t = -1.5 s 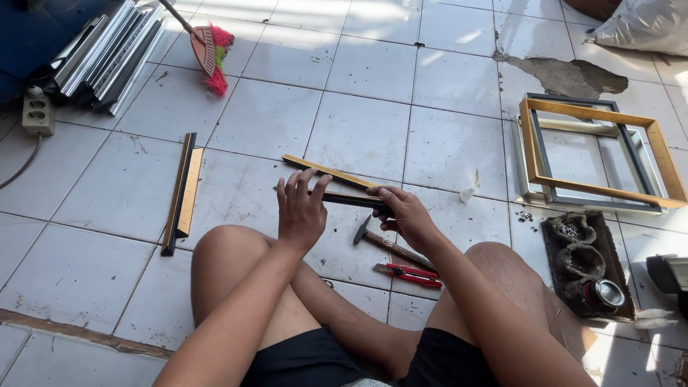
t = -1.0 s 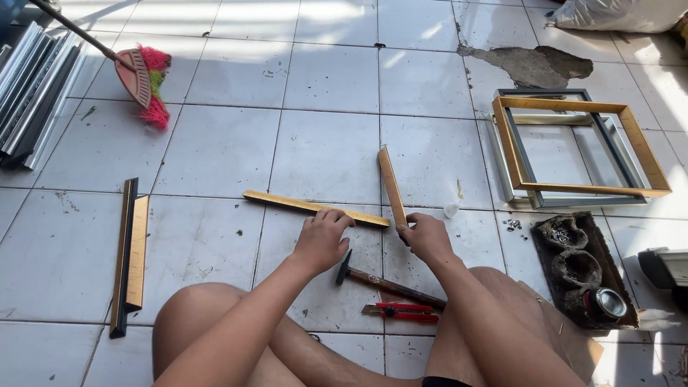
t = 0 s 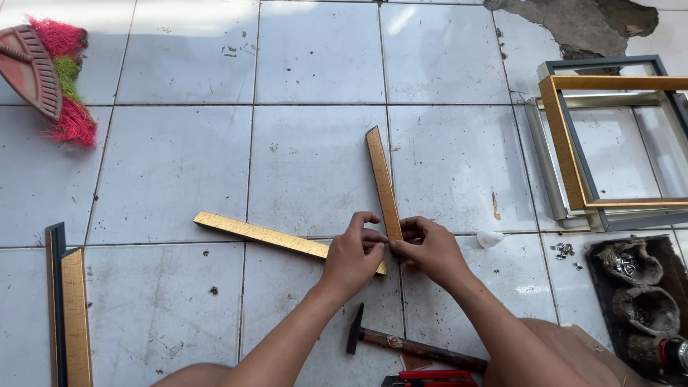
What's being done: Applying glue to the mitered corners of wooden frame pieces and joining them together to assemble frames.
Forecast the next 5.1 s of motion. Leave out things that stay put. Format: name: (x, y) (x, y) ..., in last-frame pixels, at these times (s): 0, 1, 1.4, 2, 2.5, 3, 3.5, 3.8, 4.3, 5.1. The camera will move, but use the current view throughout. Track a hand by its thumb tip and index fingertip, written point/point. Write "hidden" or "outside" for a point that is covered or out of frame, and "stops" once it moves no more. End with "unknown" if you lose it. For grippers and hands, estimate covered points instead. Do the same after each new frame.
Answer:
short gold and black frame piece: (384, 189) (360, 181) (378, 181) (339, 193) (348, 183) stops
clear plastic film strip: hidden hidden hidden (375, 194) (353, 222) (361, 223) (371, 227) (378, 230) (389, 234) (380, 218)
left hand: (378, 248)/(375, 224) (385, 234)/(372, 210) (392, 243)/(378, 209) (361, 232)/(343, 206) (342, 206)/(347, 220) (357, 211)/(364, 219) (380, 252)/(375, 276) (387, 260)/(373, 281) (388, 237)/(384, 241) (384, 227)/(374, 226)
right hand: (389, 245)/(398, 229) (386, 237)/(381, 229) (392, 238)/(389, 238) (411, 232)/(402, 237) (387, 251)/(381, 257) (378, 238)/(371, 235) (390, 233)/(385, 247) (391, 242)/(390, 256) (407, 214)/(399, 234) (380, 228)/(378, 231)

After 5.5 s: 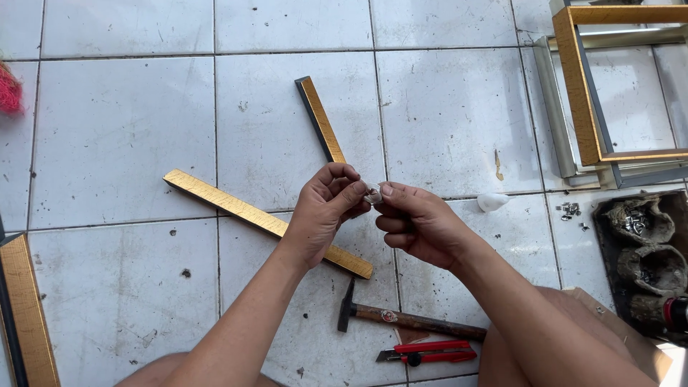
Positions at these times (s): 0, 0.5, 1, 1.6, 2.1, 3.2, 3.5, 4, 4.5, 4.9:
short gold and black frame piece: (328, 144) (328, 144) (328, 144) (328, 144) (340, 153) (367, 155) (374, 154) (370, 159) (373, 156) (365, 156)
clear plastic film strip: (373, 195) (378, 180) (392, 147) (419, 90) stops
left hand: (369, 183)/(359, 180) (373, 188)/(372, 184) (347, 167)/(348, 172) (339, 219)/(351, 192) (345, 264)/(361, 231) (353, 234)/(355, 229) stops
right hand: (383, 186)/(376, 195) (382, 185)/(366, 190) (402, 175)/(393, 160) (406, 169)/(417, 143) (387, 204)/(383, 190) (374, 208)/(391, 217) (384, 212)/(405, 217) (392, 218)/(405, 209) (376, 213)/(394, 215) (376, 201)/(379, 220)

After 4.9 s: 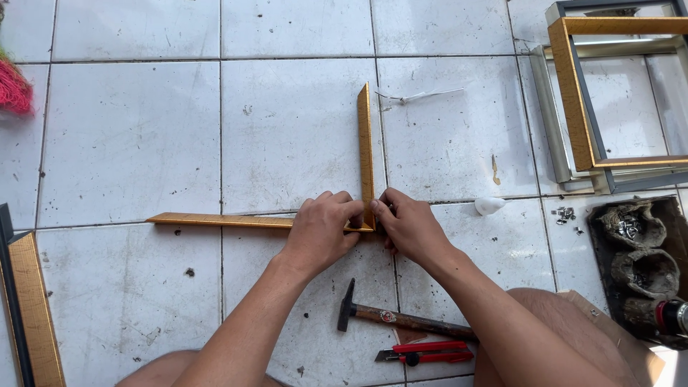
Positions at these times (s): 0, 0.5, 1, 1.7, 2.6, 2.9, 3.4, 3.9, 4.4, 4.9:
small white glue bottle: (489, 205) (489, 205) (489, 205) (489, 205) (489, 205) (489, 205) (489, 205) (489, 205) (489, 205) (396, 238)
left hand: (353, 230)/(356, 225) (356, 230)/(354, 227) (358, 230)/(353, 228) (360, 231)/(352, 229) (364, 231)/(353, 230) (364, 230)/(354, 230) (357, 234)/(370, 193) (358, 234)/(368, 218) (359, 233)/(370, 218) (355, 231)/(364, 216)
right hand: (376, 200)/(378, 220) (372, 205)/(380, 237) (370, 206)/(381, 235) (371, 210)/(381, 236) (371, 211)/(381, 235) (371, 210)/(380, 236) (372, 216)/(382, 235) (388, 232)/(390, 244) (491, 234)/(524, 202) (398, 255)/(400, 236)

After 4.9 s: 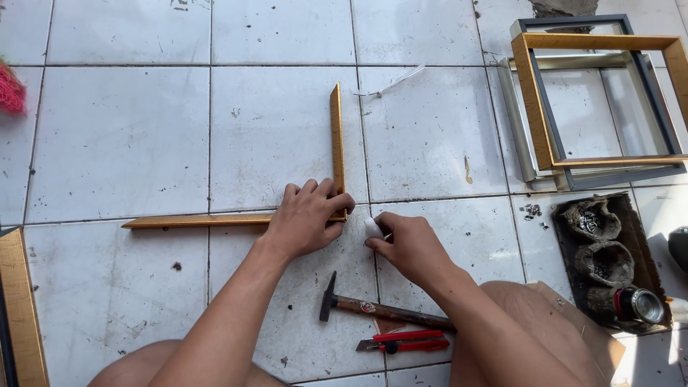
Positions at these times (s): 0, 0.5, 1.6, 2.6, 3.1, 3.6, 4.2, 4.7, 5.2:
small white glue bottle: (374, 229) (365, 236) (365, 235) (365, 234) (365, 234) (364, 234) (421, 185) stops
right hand: (375, 242)/(377, 226) (368, 245)/(376, 243) (363, 241)/(375, 240) (364, 242)/(374, 242) (364, 242)/(373, 241) (364, 243)/(373, 242) (411, 194)/(419, 181) (422, 213)/(435, 191) (398, 225)/(398, 214)

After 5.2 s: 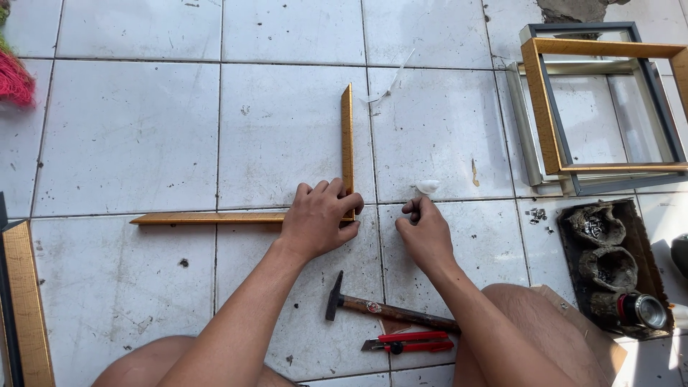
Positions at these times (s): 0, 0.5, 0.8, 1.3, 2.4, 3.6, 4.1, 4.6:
short gold and black frame piece: (347, 152) (349, 153) (350, 156) (366, 184) (445, 345) (422, 340) (393, 367) (420, 315)
long gold and black frame piece: (242, 218) (244, 219) (245, 222) (253, 244) (154, 306) (202, 229) (201, 226) (207, 201)
left hand: (355, 222)/(355, 207) (336, 233)/(341, 191) (340, 231)/(341, 198) (368, 242)/(347, 223) outside/(232, 339) (332, 316)/(322, 284) (332, 305)/(318, 263) (348, 301)/(325, 275)
right hand: (404, 226)/(405, 215) (392, 212)/(387, 215) (389, 198)/(370, 215) (362, 221)/(362, 226) outside/(346, 343) (334, 359)/(342, 317) (330, 363)/(340, 306) (428, 224)/(447, 200)

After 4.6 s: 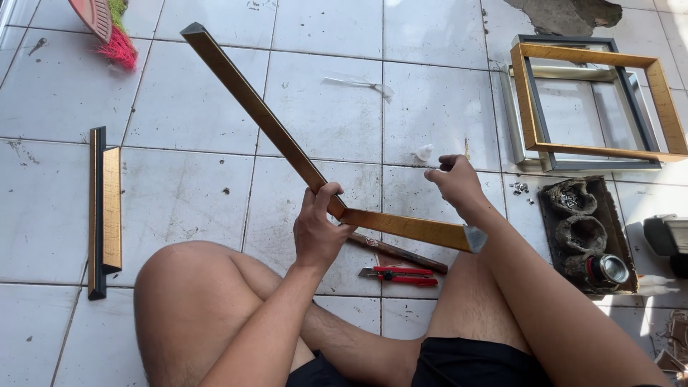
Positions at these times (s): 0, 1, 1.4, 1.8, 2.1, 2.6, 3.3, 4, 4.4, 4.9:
short gold and black frame piece: (412, 229) (413, 253) (389, 283) (347, 308) (336, 304) (346, 309) (346, 310) (346, 310) (346, 310) (337, 305)
long gold and black frame piece: (265, 120) (259, 118) (264, 128) (250, 142) (249, 147) (268, 133) (269, 134) (270, 134) (270, 135) (266, 143)
small white glue bottle: (424, 153) (389, 173) (375, 193) (386, 196) (400, 220) stops
left hand: (356, 216)/(341, 191) (359, 219)/(346, 193) (358, 222)/(351, 193) (372, 222)/(346, 200) (375, 223)/(347, 201) (372, 225)/(358, 206) (370, 227)/(359, 206) (370, 227)/(359, 206) (371, 226)/(359, 205) (374, 226)/(354, 204)
right hand: (427, 176)/(444, 163) (378, 171)/(373, 165) (360, 196)/(357, 180) (373, 205)/(375, 196) (389, 234)/(388, 220) (392, 237)/(393, 224) stops

